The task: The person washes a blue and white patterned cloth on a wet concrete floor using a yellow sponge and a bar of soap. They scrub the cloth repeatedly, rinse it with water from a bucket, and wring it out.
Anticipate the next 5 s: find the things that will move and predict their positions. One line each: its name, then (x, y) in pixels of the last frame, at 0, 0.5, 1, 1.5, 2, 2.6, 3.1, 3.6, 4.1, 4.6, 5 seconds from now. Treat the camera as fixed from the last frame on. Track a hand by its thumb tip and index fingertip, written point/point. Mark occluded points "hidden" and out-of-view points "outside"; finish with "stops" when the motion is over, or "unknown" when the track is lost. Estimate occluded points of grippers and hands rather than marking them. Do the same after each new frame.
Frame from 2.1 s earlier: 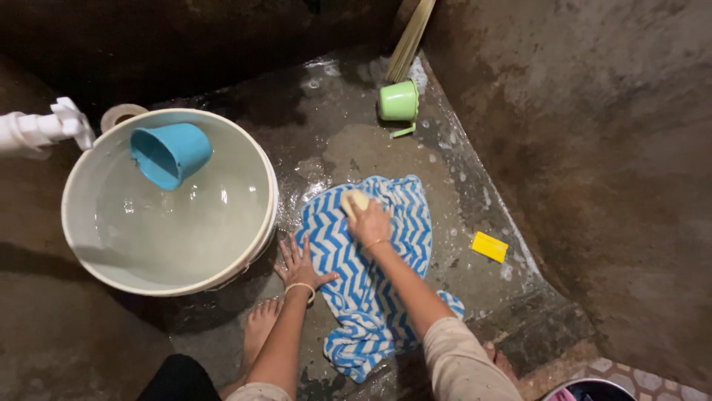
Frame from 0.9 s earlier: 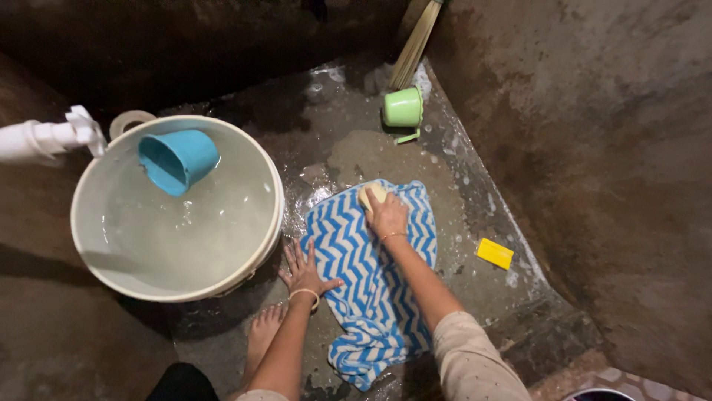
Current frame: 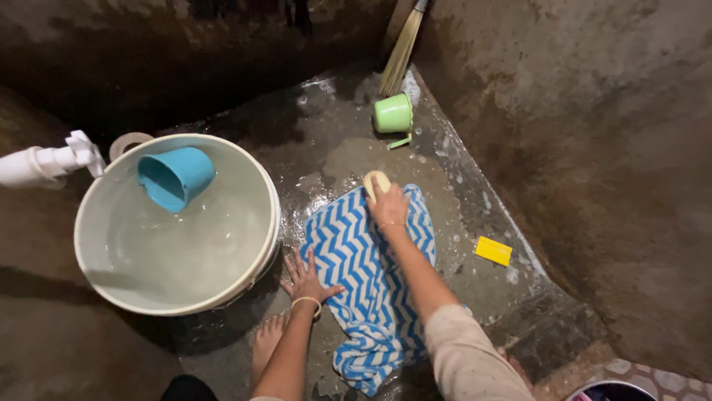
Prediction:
blue and white zigzag cloth: (363, 278) (365, 279) (376, 287) (373, 293) (390, 288) (380, 294) (396, 262) (390, 277) (391, 273) (378, 290) (392, 300)
cream oval scrub brush: (378, 187) (403, 245) (401, 246) (396, 260) (363, 250) (363, 241) (365, 278) (364, 306) (362, 309) (382, 207) (418, 250)
left hand: (344, 292)/(308, 245) (310, 237)/(298, 233) (347, 181)/(345, 180) (185, 193)/(193, 201) (350, 283)/(345, 282) (357, 287)/(357, 280) (378, 342)/(377, 338) (387, 362)/(375, 361) (393, 358)/(381, 359) (388, 341)/(382, 340) (368, 286)/(363, 267)
right hand: (369, 200)/(376, 176) (389, 252)/(403, 231) (387, 255)/(400, 232) (382, 272)/(394, 245) (359, 258)/(368, 234) (351, 245)/(365, 219) (355, 294)/(348, 273) (358, 317)/(348, 296) (361, 321)/(347, 295) (371, 212)/(382, 196) (399, 253)/(412, 232)

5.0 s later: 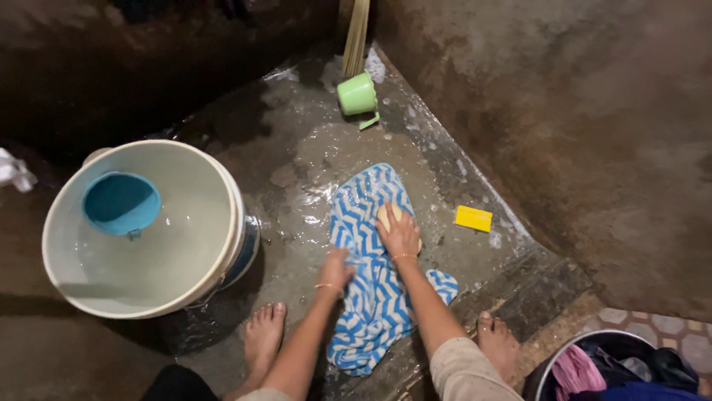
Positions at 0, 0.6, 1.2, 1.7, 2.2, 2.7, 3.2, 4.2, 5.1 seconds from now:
blue and white zigzag cloth: (373, 273) (363, 264) (365, 291) (363, 288) (361, 287) (366, 280) (359, 298) (383, 321) (360, 212)
cream oval scrub brush: (393, 221) (389, 218) (354, 234) (346, 244) (349, 255) (441, 219) stops
left hand: (348, 262)/(341, 245) (359, 264)/(354, 256) (354, 308)/(347, 309) (359, 305)/(352, 307) (359, 302)/(352, 305) (358, 300)/(352, 303) (334, 273)/(319, 254) (366, 300)/(356, 294) (373, 172)/(339, 165)
right hand: (375, 226)/(386, 203) (379, 226)/(394, 205) (353, 250)/(344, 234) (347, 265)/(338, 247) (349, 275)/(343, 257) (424, 223)/(441, 206) (349, 254)/(360, 227) (351, 323)/(364, 295) (348, 190)/(356, 175)

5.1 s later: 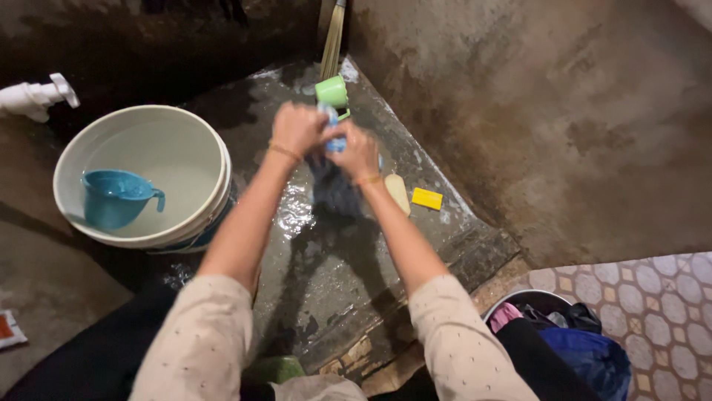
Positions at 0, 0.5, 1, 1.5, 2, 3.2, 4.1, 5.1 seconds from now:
blue and white zigzag cloth: (334, 162) (317, 187) (324, 231) (325, 228) (319, 167) (310, 180) (324, 206) (324, 206)
yellow soap bar: (427, 198) (427, 198) (427, 198) (427, 198) (441, 191) (388, 212) (368, 243) (343, 241)
left hand: (344, 132)/(319, 128) (312, 244)/(298, 243) (296, 229)/(286, 230) (289, 198)/(273, 200) (310, 196)/(297, 187) (274, 244)/(269, 241) (160, 155)/(164, 160) (178, 150)/(185, 157)
right hand: (325, 146)/(331, 133) (331, 265)/(345, 246) (355, 234)/(366, 238) (375, 206)/(378, 209) (416, 182)/(420, 170) (364, 214)/(365, 212) (383, 220)/(356, 226) (348, 224)/(340, 225)

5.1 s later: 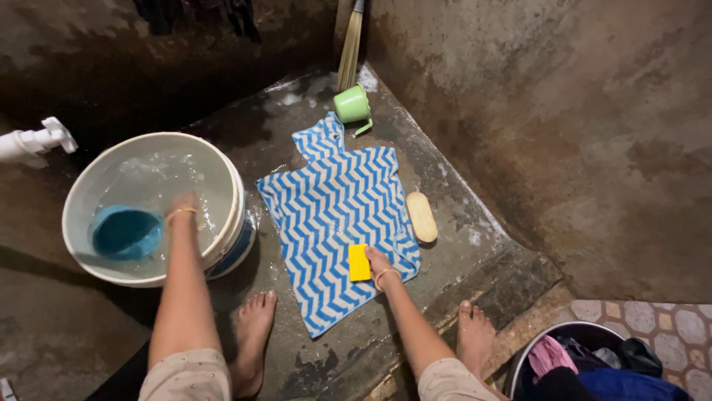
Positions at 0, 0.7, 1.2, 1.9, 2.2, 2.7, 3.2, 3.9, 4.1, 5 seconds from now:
blue and white zigzag cloth: (337, 226) (346, 216) (341, 211) stops
yellow soap bar: (359, 263) (333, 266) (352, 226) (391, 220) (389, 216) (386, 221) (388, 221) (389, 221) (390, 221) (402, 226)
left hand: (186, 176)/(194, 181) (322, 257)/(305, 241) (321, 269)/(299, 248) (356, 228)/(348, 207) (354, 261)/(341, 240) (332, 223)/(318, 205) (325, 213)/(311, 195) (304, 200)/(287, 184) (338, 246)/(322, 228) (386, 272)/(380, 248)
right hand: (364, 243)/(356, 245) (325, 283)/(324, 266) (342, 232)/(352, 225) (384, 228)/(390, 215) (381, 227)/(387, 214) (381, 227)/(388, 214) (382, 230)/(388, 216) (383, 229)/(389, 215) (383, 229)/(389, 216) (397, 228)/(410, 216)

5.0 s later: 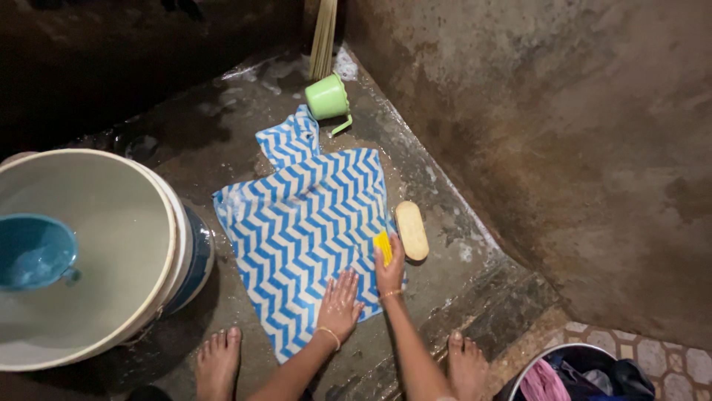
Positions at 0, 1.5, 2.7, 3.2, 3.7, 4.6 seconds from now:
blue and white zigzag cloth: (309, 232) (304, 225) (300, 248) (303, 244) (309, 262) (303, 255)
yellow soap bar: (383, 247) (416, 271) (378, 272) (375, 272) (358, 254) (372, 235)
left hand: (365, 302)/(357, 273) (391, 272)/(384, 245) (270, 284)/(280, 252) (309, 300)/(298, 301) (330, 338)/(321, 354) (282, 276)/(272, 256)
right hand: (378, 249)/(392, 235) (427, 272)/(430, 262) (385, 258)/(387, 247) (380, 260)/(383, 249) (349, 251)/(358, 246) (375, 227)/(376, 222)

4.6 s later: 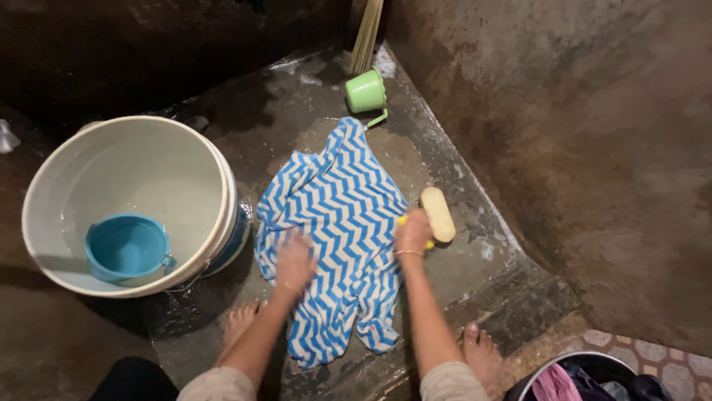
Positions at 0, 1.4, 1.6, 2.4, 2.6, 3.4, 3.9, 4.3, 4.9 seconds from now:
yellow soap bar: (405, 224) (323, 235) (324, 210) (407, 254) (460, 278) stops
left hand: (315, 258)/(307, 238) (301, 260)/(279, 243) (299, 258)/(276, 242) (303, 264)/(280, 246) (341, 279)/(319, 256) (334, 225)/(319, 204) (316, 267)/(305, 245) (321, 263)/(310, 241) (331, 177)/(324, 156)
right hand: (406, 219)/(407, 214) (324, 245)/(327, 229) (329, 226)/(323, 219) (397, 261)/(406, 254) (423, 265)/(437, 265) (358, 277)/(369, 254) (329, 247)/(335, 226) (331, 262)/(342, 239) (338, 184)/(349, 164)

